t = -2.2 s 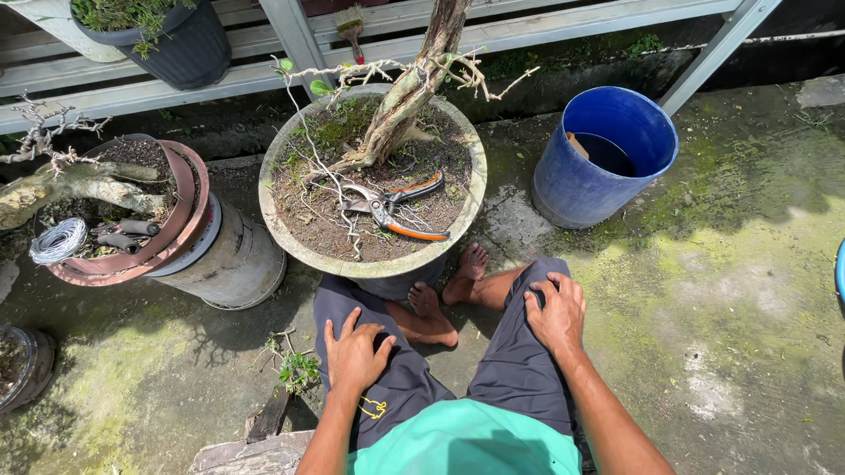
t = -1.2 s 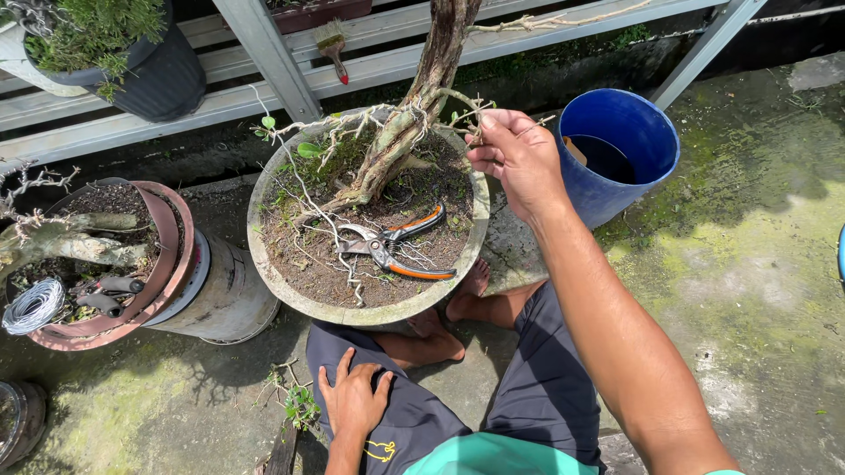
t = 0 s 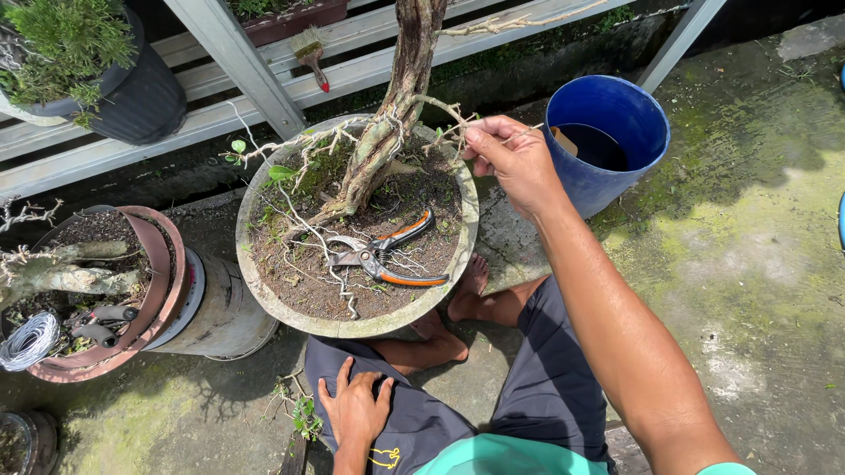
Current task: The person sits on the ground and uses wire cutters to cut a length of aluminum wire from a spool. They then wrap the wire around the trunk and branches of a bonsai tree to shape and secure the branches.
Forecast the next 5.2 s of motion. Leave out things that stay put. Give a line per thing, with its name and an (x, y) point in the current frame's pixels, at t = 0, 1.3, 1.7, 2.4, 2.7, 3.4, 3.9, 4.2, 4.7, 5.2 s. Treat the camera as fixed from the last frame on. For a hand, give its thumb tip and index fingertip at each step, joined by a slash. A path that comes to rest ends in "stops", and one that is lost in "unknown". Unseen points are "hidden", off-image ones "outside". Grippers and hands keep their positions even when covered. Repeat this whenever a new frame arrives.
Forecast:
orange and black pruning shears: (375, 255) (373, 258) (392, 241) (427, 222) stops
thick wavy wire piece: (298, 215) (299, 210) (304, 211) (304, 211) (307, 212) (309, 215) stops
thin bent wire scrap: hidden (318, 248) (318, 248) (318, 248) (318, 248) (366, 200) (309, 235) (311, 226) (326, 211) (333, 213)
left hand: (389, 381)/(382, 380) (346, 307)/(334, 299) (342, 311)/(332, 301) (344, 309)/(324, 297) (336, 311)/(320, 298) (322, 318)/(311, 306) (340, 322)/(326, 308) (337, 321)/(325, 309) (330, 314)/(311, 305) (315, 313)/(298, 307)
right hand: (469, 133)/(467, 139) (391, 297)/(394, 267) (411, 269)/(411, 253) (436, 249)/(439, 235) (392, 272)/(391, 261) (396, 235)/(393, 233) (352, 252)/(351, 252) (349, 244)/(347, 240) (379, 247)/(367, 240) (370, 241)/(362, 231)

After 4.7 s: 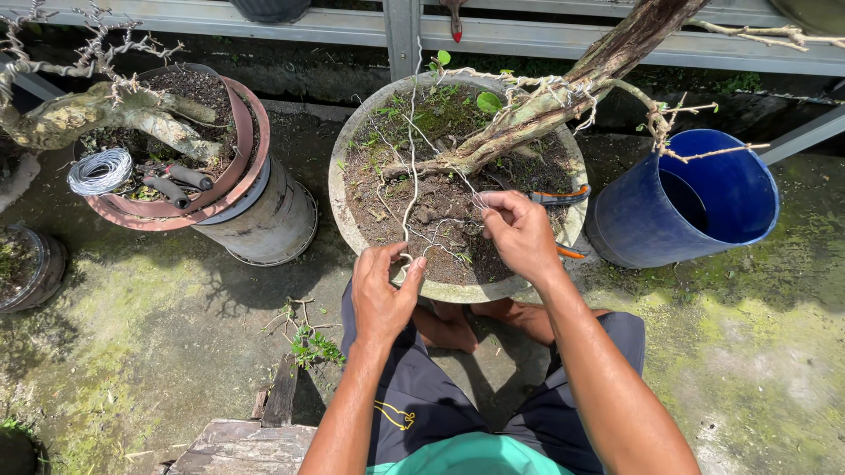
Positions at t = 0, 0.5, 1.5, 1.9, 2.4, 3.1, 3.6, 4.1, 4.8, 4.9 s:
coil of aluminum wire: (100, 172) (100, 172) (87, 170) (82, 167) (281, 280) (457, 212) (477, 280) (447, 360) (411, 386) (441, 391)
thin bent wire scrap: (442, 158) (432, 165) (440, 205) stops
left hand: (420, 261)/(404, 245) (408, 254)/(393, 241) (96, 196)/(101, 177) (102, 200)/(95, 183) (249, 276)/(272, 263) (404, 201)/(418, 197) (455, 254)/(463, 244) (432, 357)/(460, 326) (426, 369)/(445, 361) (453, 376)/(470, 368)
right hand: (487, 214)/(478, 204) (476, 205)/(471, 193) (525, 318)/(528, 304) (515, 343)/(514, 328) (378, 316)/(376, 290) (481, 330)/(470, 322) (600, 265)/(591, 272) (653, 269)/(646, 283) unknown

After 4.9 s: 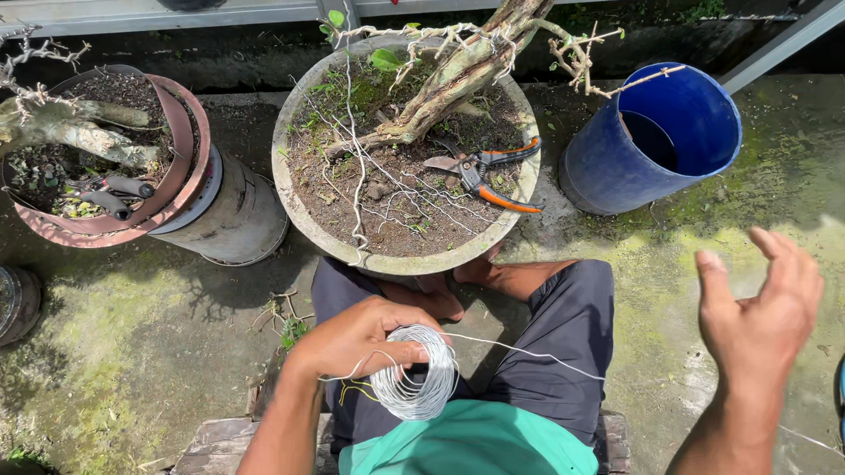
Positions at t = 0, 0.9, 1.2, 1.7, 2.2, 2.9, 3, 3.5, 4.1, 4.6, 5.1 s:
orange and black pruning shears: (475, 173) (475, 173) (475, 173) (475, 173) (475, 173) (475, 173) (475, 173) (475, 173) (477, 170) (509, 156) (524, 309)
coil of aluminum wire: (415, 373) (371, 396) (238, 255) (426, 396) (358, 252) (267, 282) (330, 308) (423, 359) (388, 324) (375, 296) (359, 264)
left hand: (429, 356)/(446, 345) (380, 367)/(409, 355) (250, 240)/(254, 224) (433, 376)/(412, 374) (371, 246)/(382, 252) (273, 268)/(290, 250) (329, 291)/(347, 272) (434, 346)/(441, 334) (368, 327)/(406, 299) (382, 273)/(397, 290) (367, 237)/(391, 266)
right hand: (706, 256)/(753, 231) (750, 283)/(733, 270) (629, 295)/(617, 283) (679, 324)/(693, 256) (556, 320)/(539, 307) (718, 290)/(702, 280) (694, 289)/(682, 271) (483, 320)/(463, 311) (493, 205)/(503, 176) (516, 187)/(523, 171) (539, 358)/(509, 312)

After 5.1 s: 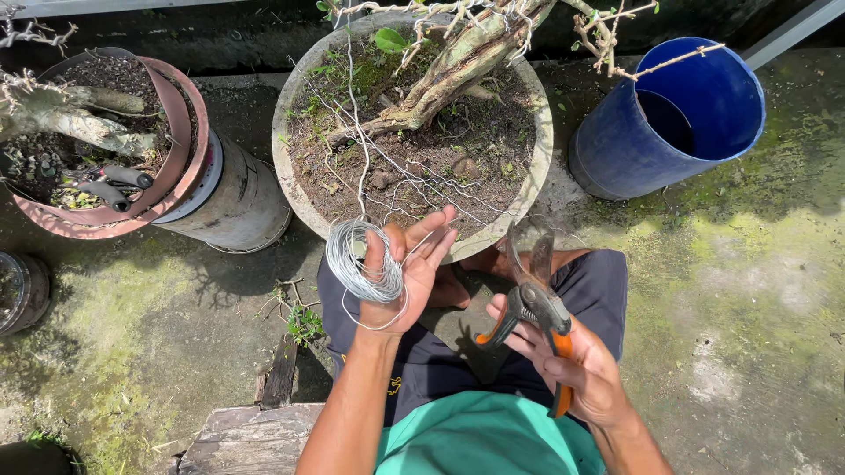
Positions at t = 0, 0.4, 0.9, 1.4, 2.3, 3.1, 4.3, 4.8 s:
orange and black pruning shears: (537, 307) (493, 343) (490, 336) (477, 358) (479, 130) (489, 132) stops
coil of aluminum wire: (364, 260) (380, 249) (393, 254) (382, 273) (336, 309) (405, 145) (419, 176) (419, 176)
long length of aluminum wire: hidden hidden hidden (498, 272) (467, 288) (444, 302) (364, 308) (460, 351)
left hand: (373, 232)/(398, 262) (386, 225)/(422, 247) (400, 230)/(439, 246) (397, 245)/(436, 262) (352, 287)/(380, 307) (379, 295)/(408, 301) unknown
right hand: (554, 360)/(521, 310) (490, 394)/(476, 347) (482, 375)/(487, 338) (469, 390)/(479, 357) (458, 146)/(488, 115) (417, 188)/(412, 163) (692, 304)/(676, 300) (766, 346)/(753, 344)

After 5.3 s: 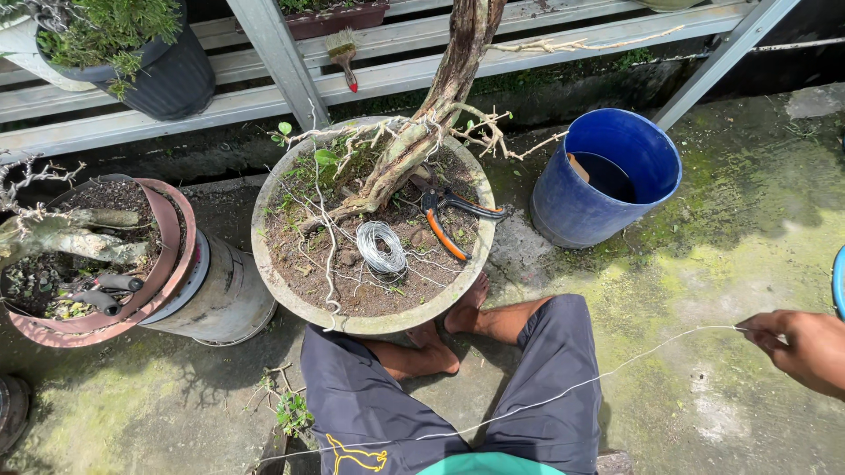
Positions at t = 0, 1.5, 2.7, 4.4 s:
long length of aluminum wire: (488, 422) (424, 326) (409, 419) (290, 365)
right hand: (748, 337)/(735, 331) (455, 279)/(453, 270) (469, 293)/(474, 290) (571, 314)/(567, 292)

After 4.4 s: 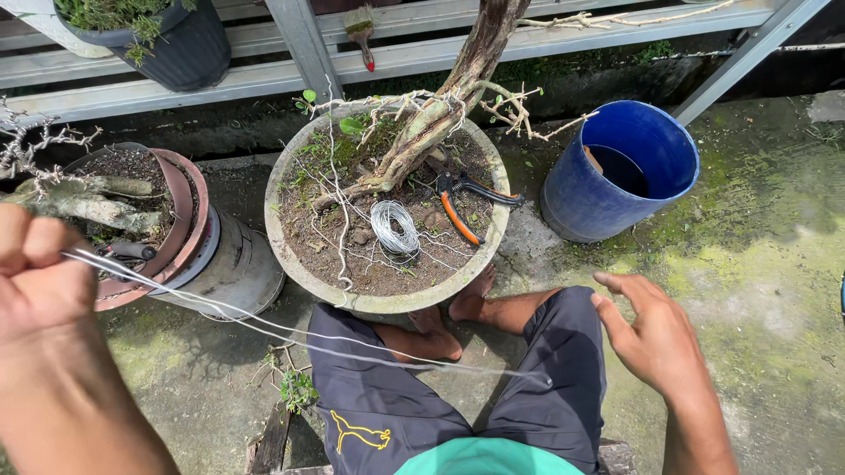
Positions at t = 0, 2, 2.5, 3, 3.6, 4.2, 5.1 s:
long length of aluminum wire: (304, 339) (268, 300) (282, 326) (286, 325) (315, 162) (268, 210) (279, 293)
right hand: (587, 304)/(583, 282) (551, 324)/(584, 343) (568, 387)/(555, 401) (570, 414)/(561, 389) (454, 326)/(439, 319) (446, 320)/(433, 312) (589, 315)/(580, 309)

